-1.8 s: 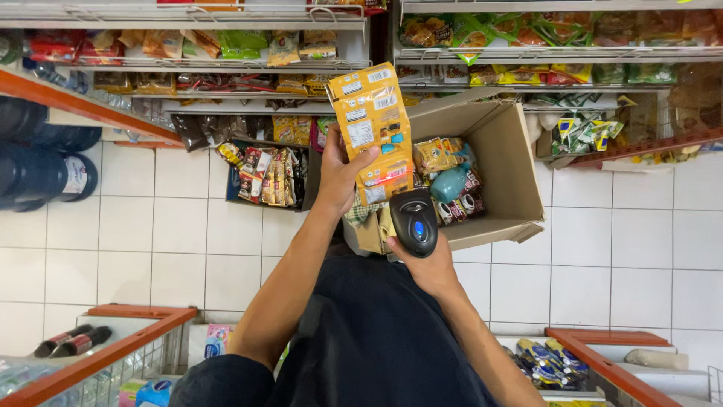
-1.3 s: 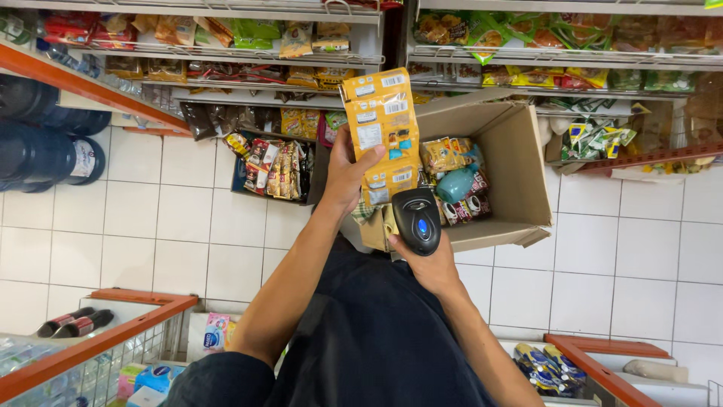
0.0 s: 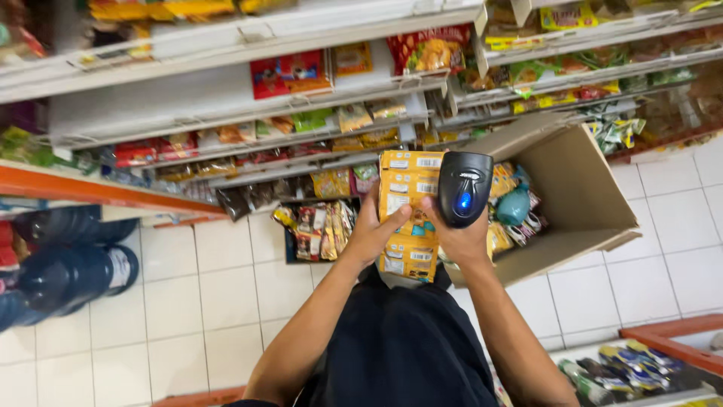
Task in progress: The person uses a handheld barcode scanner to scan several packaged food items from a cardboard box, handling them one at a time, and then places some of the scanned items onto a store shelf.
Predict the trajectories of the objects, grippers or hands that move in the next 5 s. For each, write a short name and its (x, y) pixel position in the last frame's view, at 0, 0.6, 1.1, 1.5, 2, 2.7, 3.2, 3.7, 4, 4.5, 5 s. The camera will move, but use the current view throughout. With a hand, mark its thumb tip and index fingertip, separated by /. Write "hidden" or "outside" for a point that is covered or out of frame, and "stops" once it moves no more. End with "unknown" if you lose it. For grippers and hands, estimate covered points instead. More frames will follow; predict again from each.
black handheld barcode scanner: (464, 189) (513, 84) outside outside outside outside outside outside (510, 130) (554, 202) (528, 174)
yellow coffee sachet strip: (409, 213) (399, 54) outside outside outside outside outside outside hidden hidden hidden
green and white checkered cloth: (470, 232) (470, 232) (470, 232) (470, 232) (470, 232) (470, 232) (470, 232) (470, 232) (470, 232) (481, 188) (499, 205)
left hand: (409, 208)/(402, 179) (389, 112)/(332, 1) unknown
right hand: (424, 203)/(443, 175) (434, 104)/(453, 60) outside outside outside outside outside outside (475, 128)/(487, 115) (536, 196)/(535, 195) (514, 172)/(512, 174)

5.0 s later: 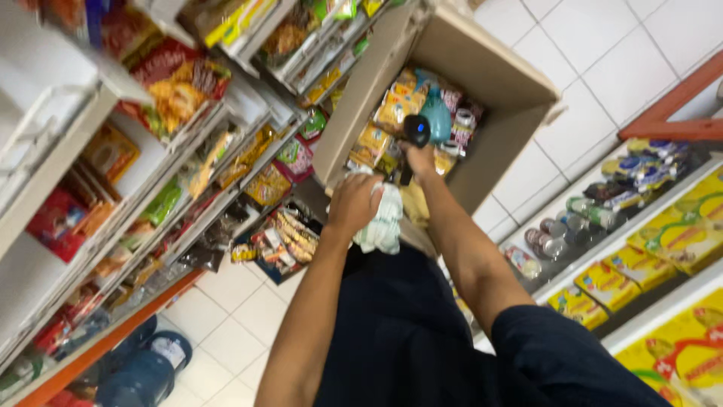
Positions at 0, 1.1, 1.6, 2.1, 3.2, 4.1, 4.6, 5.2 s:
black handheld barcode scanner: (416, 132) (405, 115) (417, 181) (464, 165) (443, 171) (419, 176) (399, 186) (385, 178)
yellow coffee sachet strip: (371, 147) (371, 147) (375, 148) (386, 154) (395, 167) (359, 157) (356, 183) (348, 221)
green and white checkered cloth: (380, 217) (381, 209) (378, 233) stops
left hand: (382, 190)/(380, 180) (381, 182)/(379, 176) (391, 195)/(389, 162) (344, 193)/(344, 180) (369, 268)/(321, 220) (336, 227)/(308, 196) (307, 220)/(298, 198) (303, 244)/(319, 227)
right hand: (398, 141)/(400, 140) (389, 121)/(389, 116) (408, 203)/(406, 193) (432, 168)/(442, 156) (414, 168)/(415, 158) (402, 193)/(406, 187) (390, 208)/(391, 198) (374, 192)/(384, 170)

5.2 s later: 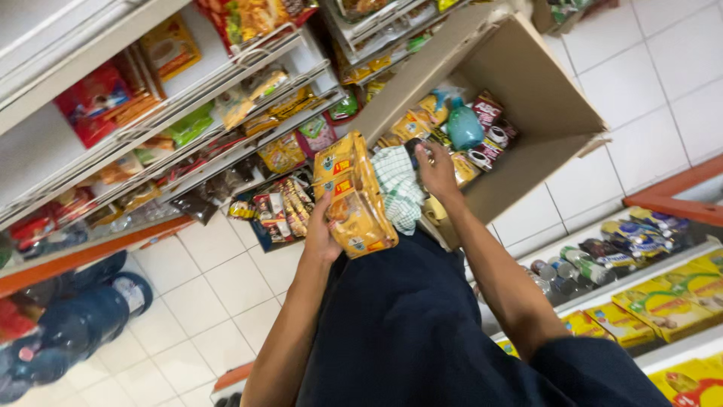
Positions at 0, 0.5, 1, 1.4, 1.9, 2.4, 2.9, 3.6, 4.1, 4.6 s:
yellow coffee sachet strip: (354, 196) (352, 181) (338, 189) (307, 167) (310, 164) (342, 175) (319, 181) (312, 195) (191, 154) hidden
green and white checkered cloth: (398, 187) (418, 144) (364, 160) (389, 187) (372, 196) (374, 130) (366, 173) (364, 160) (348, 163) (324, 167)
left hand: (329, 191)/(346, 181) (345, 185)/(331, 157) (337, 188)/(312, 150) (260, 176)/(296, 151) (277, 176)/(311, 153) (327, 183)/(339, 151) (283, 176)/(321, 154) (282, 196)/(308, 174) (172, 255)/(128, 170) unknown
right hand: (404, 162)/(416, 144) (438, 144)/(442, 118) (374, 164)/(386, 110) (389, 179)/(390, 153) (379, 198)/(380, 174) (358, 186)/(364, 153) (380, 205)/(373, 187) (374, 184)/(368, 160) (260, 252)/(243, 115) unknown

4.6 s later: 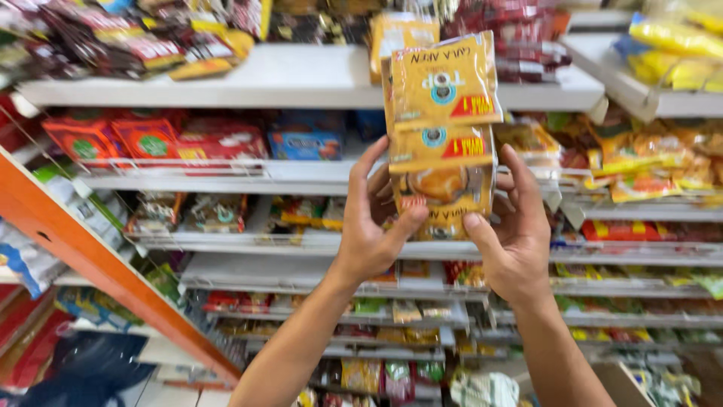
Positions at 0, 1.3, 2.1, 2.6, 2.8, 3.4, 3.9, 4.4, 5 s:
yellow coffee sachet strip: (442, 136) outside hidden hidden hidden hidden hidden hidden hidden
yellow coffee sachet strip: (511, 406) (511, 406) (511, 406) (511, 406) (511, 406) (511, 406) (511, 406) (510, 393) outside
left hand: (423, 211)/(384, 141) (375, 18)/outside (512, 350)/(515, 342) outside outside outside outside outside outside/(530, 393)
right hand: (465, 223)/(505, 157) (404, 11)/outside (528, 335)/(533, 327) outside outside outside (504, 402)/(508, 404) (498, 391)/(504, 398) outside

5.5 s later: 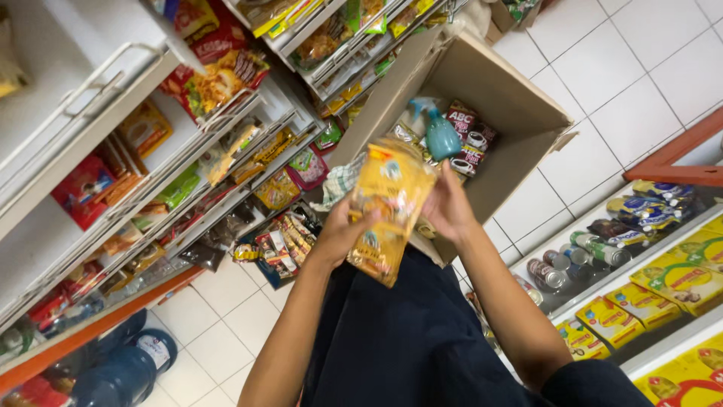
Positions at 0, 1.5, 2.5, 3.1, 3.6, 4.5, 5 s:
black handheld barcode scanner: (397, 175) (397, 175) hidden (413, 200) (459, 181) (396, 257) (436, 241)
yellow coffee sachet strip: (387, 211) (416, 171) (385, 190) (380, 190) (395, 199) (368, 209) (371, 241)
left hand: (380, 209)/(377, 194) (390, 173)/(379, 157) (361, 177)/(364, 163) (364, 175)/(369, 164) (385, 185)/(389, 168) (363, 197)/(367, 176) (369, 230)/(379, 205)
right hand: (447, 164)/(411, 165) (450, 188)/(459, 169) (400, 199)/(411, 188) (424, 212)/(432, 202) (444, 217)/(444, 202) (370, 278)/(381, 271) (401, 250)/(406, 243)

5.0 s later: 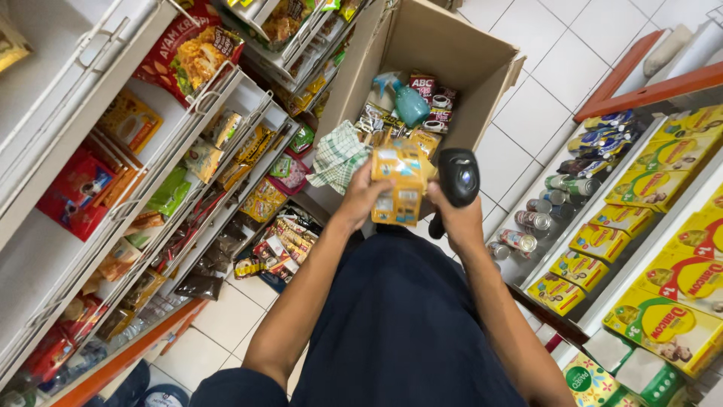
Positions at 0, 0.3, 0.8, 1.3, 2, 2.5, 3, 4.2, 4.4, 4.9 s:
black handheld barcode scanner: (458, 179) (471, 154) (479, 159) (496, 174) (463, 202) (504, 179) (491, 183) (526, 155) (535, 144) (445, 189)
yellow coffee sachet strip: (400, 184) (413, 194) (424, 191) (437, 170) (432, 154) (458, 181) (438, 194) (452, 167) (448, 166) (394, 128)
left hand: (393, 182)/(395, 158) (407, 204)/(410, 178) (420, 184)/(424, 158) (439, 146)/(444, 138) (427, 144)/(434, 140) (447, 209)/(450, 193) (404, 165)/(421, 175) (447, 182)/(450, 167) (442, 171)/(441, 145) (395, 125)/(385, 104)
right hand: (430, 189)/(432, 184) (436, 169)/(448, 164) (444, 175)/(458, 166) (464, 186)/(469, 189) (436, 213)/(438, 213) (495, 173)/(476, 171) (450, 200)/(461, 180) (475, 168)/(494, 157) (476, 157)/(498, 143) (423, 205)/(432, 201)

